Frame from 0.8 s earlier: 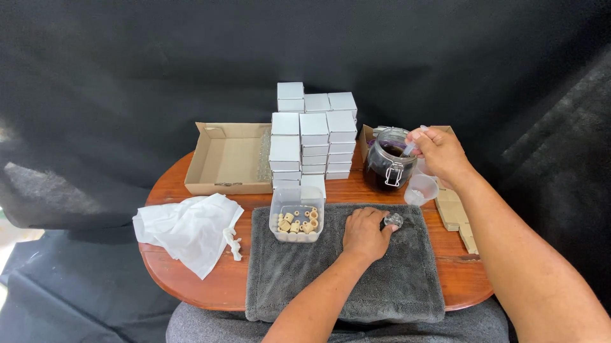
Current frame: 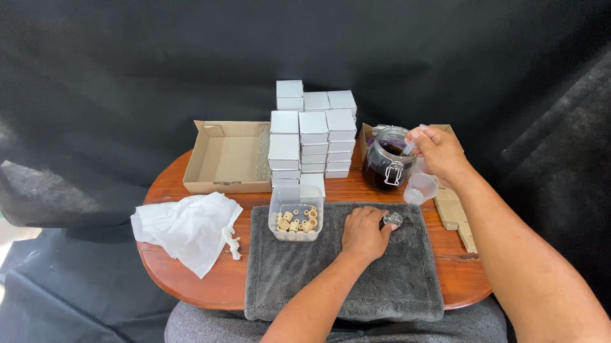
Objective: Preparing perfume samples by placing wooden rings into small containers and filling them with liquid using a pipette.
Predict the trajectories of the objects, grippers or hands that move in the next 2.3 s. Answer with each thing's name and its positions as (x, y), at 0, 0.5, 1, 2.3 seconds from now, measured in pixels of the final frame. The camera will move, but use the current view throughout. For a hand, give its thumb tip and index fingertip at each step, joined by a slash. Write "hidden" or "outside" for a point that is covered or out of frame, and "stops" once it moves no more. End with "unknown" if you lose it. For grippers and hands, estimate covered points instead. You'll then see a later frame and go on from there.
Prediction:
small clear glass bottle: (392, 220) (391, 219) (383, 213) (379, 222)
right hand: (412, 131)/(405, 135) (416, 130)/(408, 132) (424, 124)/(414, 126) (422, 129)/(415, 131)

